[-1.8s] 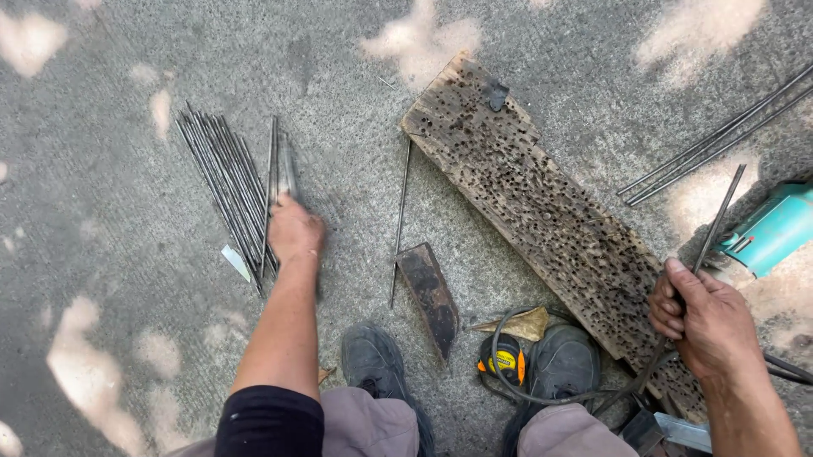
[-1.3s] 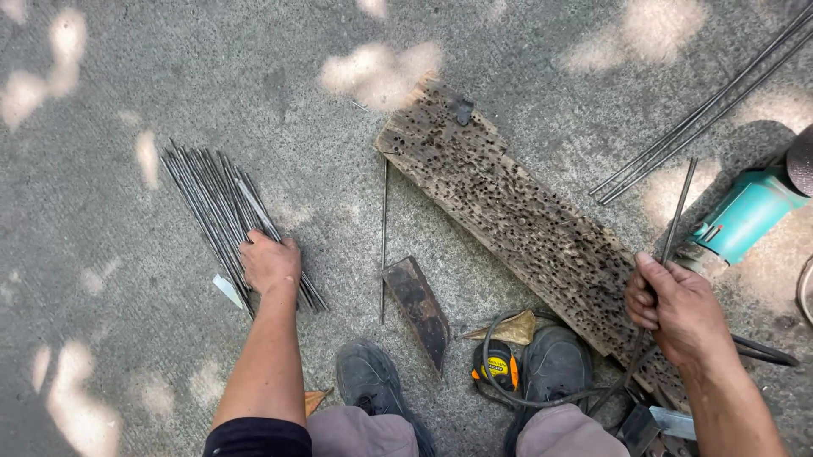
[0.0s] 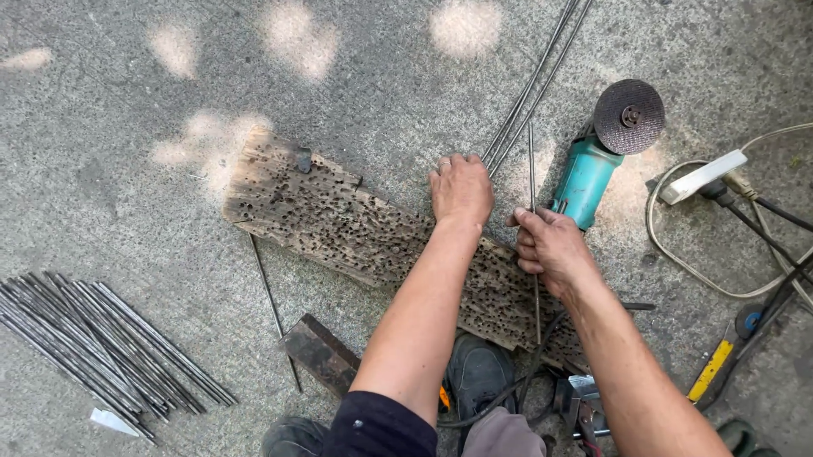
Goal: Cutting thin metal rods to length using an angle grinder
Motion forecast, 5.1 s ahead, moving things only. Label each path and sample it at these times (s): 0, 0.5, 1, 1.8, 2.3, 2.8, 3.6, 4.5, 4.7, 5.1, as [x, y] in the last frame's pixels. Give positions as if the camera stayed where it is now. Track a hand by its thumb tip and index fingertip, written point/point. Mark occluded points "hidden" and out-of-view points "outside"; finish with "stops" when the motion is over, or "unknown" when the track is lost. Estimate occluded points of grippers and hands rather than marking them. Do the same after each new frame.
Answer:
single short metal rod: [533, 231] [535, 237] [536, 239] [542, 240] [528, 261] [539, 254] [488, 229] [438, 297] stops
bundle of long metal rods: [544, 70] [539, 76] [543, 61] outside [535, 67] [538, 78] [454, 189] [449, 216] [452, 221] [455, 225]
left hand: [475, 179]/[468, 167] [472, 176]/[468, 172] [470, 174]/[467, 173] [488, 183]/[476, 175] [471, 189]/[467, 192] [477, 191]/[478, 202] [373, 321]/[370, 319] [392, 315]/[396, 318] [402, 320]/[404, 318] [405, 321]/[407, 321]
right hand: [519, 210]/[517, 218] [519, 214]/[518, 223] [518, 216]/[522, 227] [526, 219]/[525, 226] [510, 236]/[512, 242] [524, 231]/[521, 239] [481, 231]/[462, 233] [414, 277]/[426, 293] [413, 280]/[425, 294] [421, 276]/[426, 293]

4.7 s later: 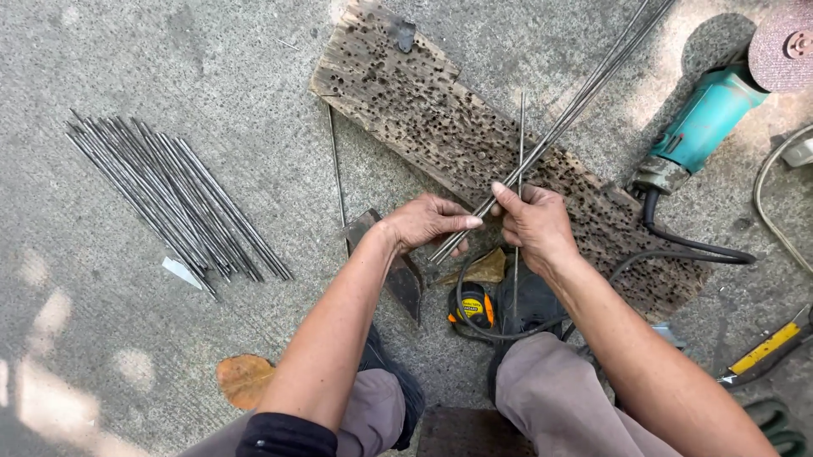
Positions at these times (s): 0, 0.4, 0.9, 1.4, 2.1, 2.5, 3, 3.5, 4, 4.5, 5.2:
single short metal rod: [518, 203] [522, 205] [520, 205] [608, 99] [586, 120] [595, 104] [592, 111] [583, 117] [575, 123] [579, 121] [561, 172]
bundle of long metal rods: [563, 121] [564, 126] [569, 118] [623, 44] [567, 112] [560, 121] [558, 127] [553, 128] [549, 132] [556, 126] [559, 114]
small dark wooden block: [399, 273] [399, 273] [399, 273] [399, 273] [399, 273] [373, 264] [391, 278] [401, 271] [399, 272] [386, 283] [382, 274]
left hand: [476, 223]/[474, 224] [479, 224]/[477, 228] [481, 225]/[477, 221] [493, 212]/[476, 228] [434, 232]/[426, 227] [395, 244]/[353, 247] [367, 254]/[370, 243] [368, 244]/[365, 237] [371, 239]/[362, 239] [376, 218]/[380, 230] [463, 208]/[461, 235]
right hand: [498, 183]/[506, 200] [505, 181]/[506, 200] [501, 183]/[506, 199] [589, 67]/[604, 81] [576, 85]/[585, 96] [580, 81]/[582, 92] [577, 83]/[579, 96] [565, 97]/[576, 98] [561, 100]/[565, 115] [564, 103]/[568, 120] [562, 171]/[541, 180]

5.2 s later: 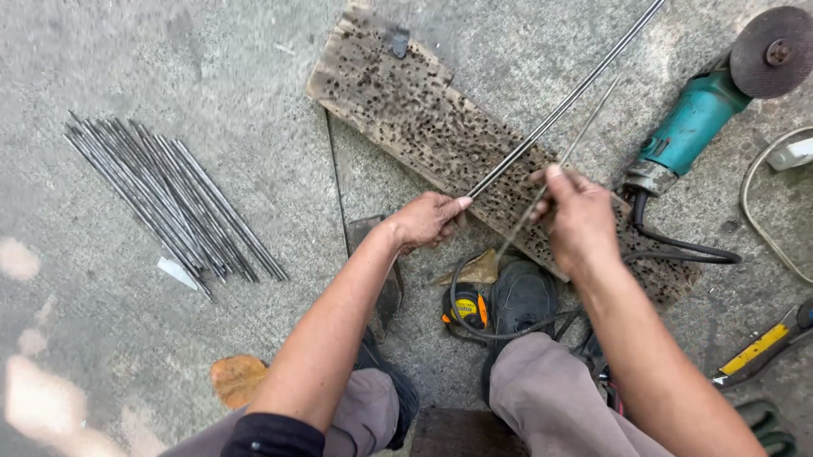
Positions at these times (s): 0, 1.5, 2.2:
single short metal rod: [559, 168] [519, 164] [522, 153]
bundle of long metal rods: [559, 112] [562, 106] [589, 81]
teal angle grinder: [703, 112] [703, 112] [721, 99]
left hand: [463, 202]/[461, 229] [470, 195]/[465, 222] [480, 194]/[456, 227]
right hand: [560, 166]/[540, 174] [501, 173]/[496, 186] [667, 123]/[690, 120]

